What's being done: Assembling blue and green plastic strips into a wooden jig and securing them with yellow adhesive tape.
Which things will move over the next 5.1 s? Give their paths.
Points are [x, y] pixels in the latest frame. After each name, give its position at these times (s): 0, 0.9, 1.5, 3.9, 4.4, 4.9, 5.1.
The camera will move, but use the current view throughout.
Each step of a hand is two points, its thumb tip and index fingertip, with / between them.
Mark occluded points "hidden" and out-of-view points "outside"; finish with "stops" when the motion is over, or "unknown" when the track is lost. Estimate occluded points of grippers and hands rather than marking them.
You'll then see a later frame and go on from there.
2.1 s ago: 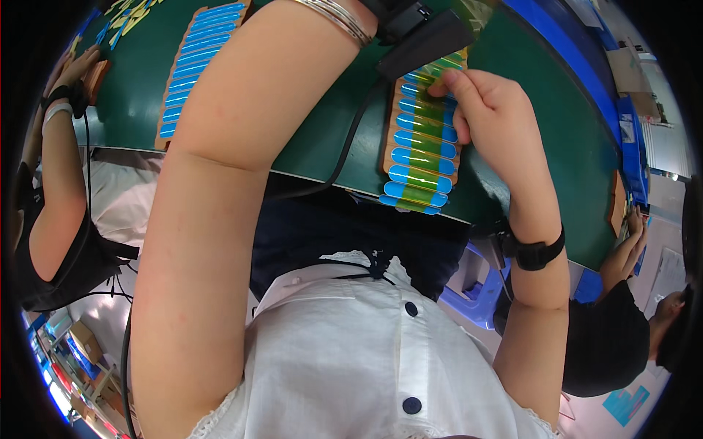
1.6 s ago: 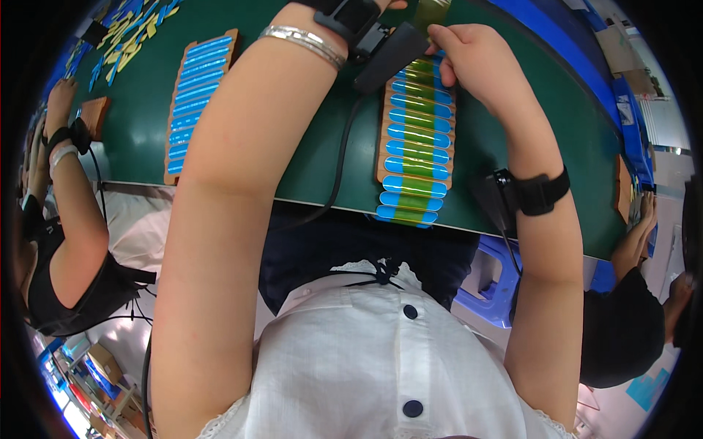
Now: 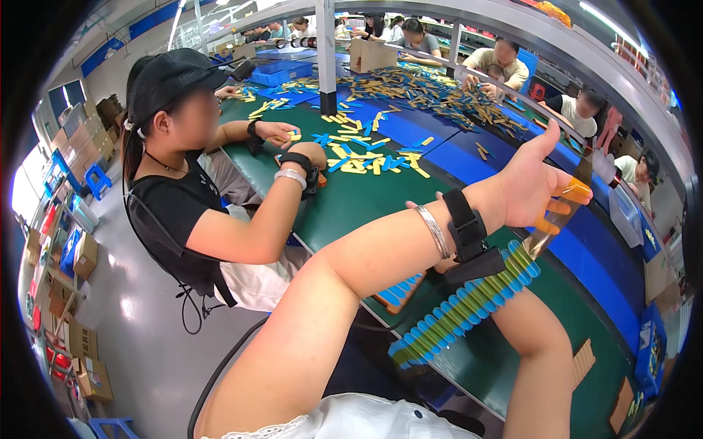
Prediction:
yellow tape with blue strips: [478, 299] [502, 353] [499, 391] [486, 347] [480, 347] [480, 349] [476, 352]
grooved wooden jig: [398, 291] [445, 320] [482, 341] stops
left hand: [541, 111]/[585, 198] [573, 216]/[586, 289] [571, 184]/[600, 264] [575, 172]/[594, 221] [578, 208]/[582, 253] [565, 206]/[575, 251] [560, 210]/[566, 256]
right hand: [411, 246]/[400, 226] [522, 356]/[530, 338] outside/[437, 430] [472, 373]/[474, 370] [495, 339]/[484, 351] [504, 321]/[494, 334] [509, 297]/[501, 311]

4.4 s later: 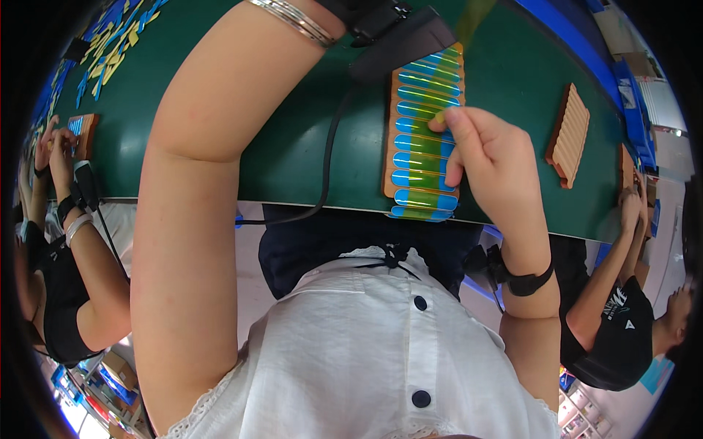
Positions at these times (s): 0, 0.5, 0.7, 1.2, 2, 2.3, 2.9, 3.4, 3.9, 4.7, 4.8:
yellow tape with blue strips: [428, 137] [430, 137] [425, 140] [459, 93] [413, 123] [514, 306] [578, 299] [584, 153] [578, 111] [562, 147] [567, 138]
grooved wooden jig: [425, 126] [425, 126] [425, 126] [417, 106] [286, 35] [234, 20] stops
right hand: [447, 113]/[438, 137] [447, 78]/[439, 103] [432, 37]/[431, 63] [480, 81]/[483, 93] [460, 31]/[448, 19] [483, 319]/[490, 312] [503, 291]/[538, 209] [501, 163]/[503, 165] [516, 171]/[516, 168] [523, 163]/[522, 160] [524, 162]/[523, 160]

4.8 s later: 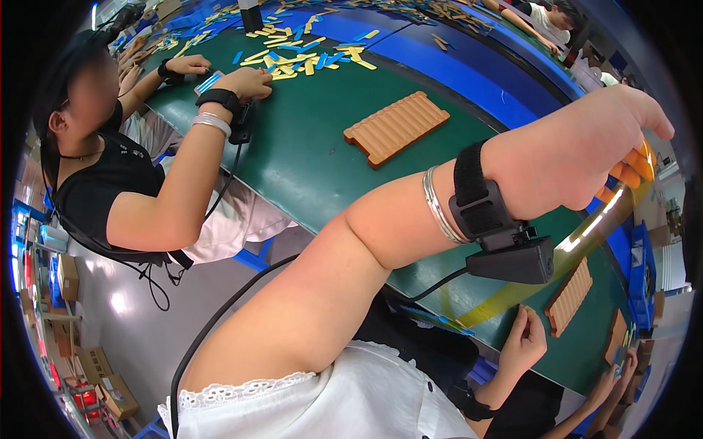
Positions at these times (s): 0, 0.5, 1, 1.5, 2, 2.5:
yellow tape with blue strips: [544, 274] [533, 287] [576, 254] [555, 266] [526, 278] [539, 235]
left hand: [646, 143]/[659, 143] [646, 124]/[657, 138] [613, 52]/[650, 141] [612, 45]/[654, 144] unknown
right hand: [524, 310]/[524, 309] [523, 314]/[523, 315] [518, 311]/[519, 310] [518, 310]/[519, 311] [526, 314]/[530, 314] [398, 122]/[371, 88]

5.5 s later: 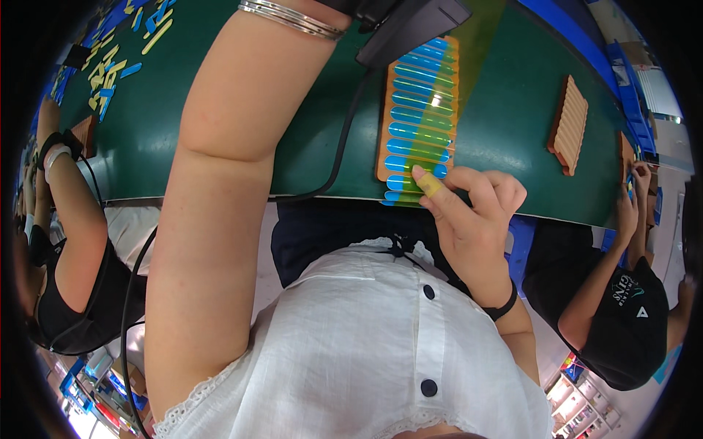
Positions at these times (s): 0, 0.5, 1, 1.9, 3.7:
yellow tape with blue strips: [434, 126] [423, 124] [428, 127] [446, 80] [558, 78]
grooved wooden jig: [420, 110] [420, 110] [420, 110] [396, 85] [249, 2]
right hand: [426, 199]/[420, 179] [441, 177]/[426, 169] [449, 101]/[437, 114] [439, 78]/[440, 69] [541, 143]/[560, 119]

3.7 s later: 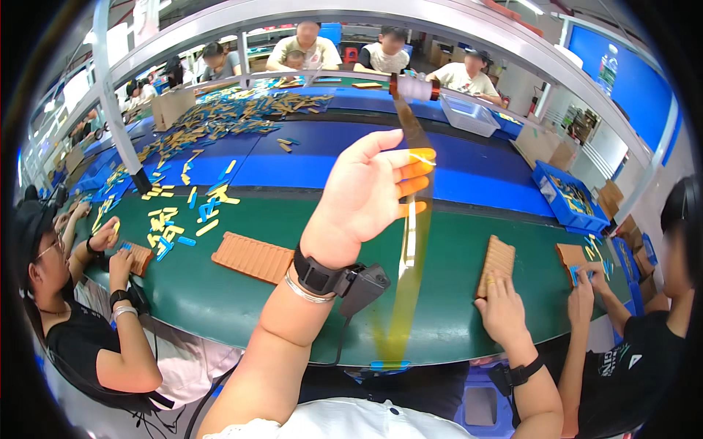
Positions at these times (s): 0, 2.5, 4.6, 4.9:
yellow tape with blue strips: [406, 274] [400, 285] [373, 313] [376, 313]
grooved wooden jig: [497, 267] [533, 240] hidden hidden
grooved wooden jig: [573, 261] [507, 289] [371, 302] [371, 302]
left hand: [387, 132]/[436, 152] [369, 102]/[425, 136] unknown
right hand: [478, 304]/[492, 276] [493, 294]/[514, 246] [386, 350]/[373, 335] [388, 350]/[375, 335]

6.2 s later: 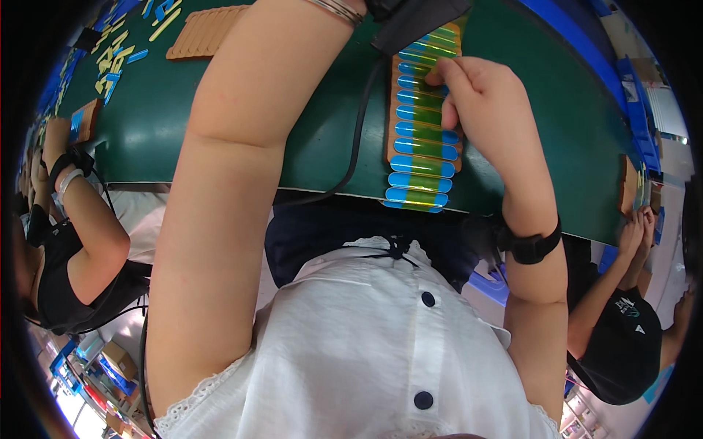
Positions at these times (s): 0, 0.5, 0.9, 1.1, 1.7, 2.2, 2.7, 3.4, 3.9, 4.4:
yellow tape with blue strips: [425, 132] [423, 117] [414, 66] [435, 74] [444, 127] [544, 207] [525, 108] [509, 112] stops
grooved wooden jig: [425, 101] [425, 101] [440, 103] [472, 130] [574, 146] stops
right hand: [444, 63]/[435, 85] [436, 7]/[428, 25] [427, 60]/[415, 20] [453, 126]/[459, 58] [476, 103]/[482, 78] [485, 300]/[493, 302] [490, 151]/[516, 104] [481, 150]/[488, 130] stops

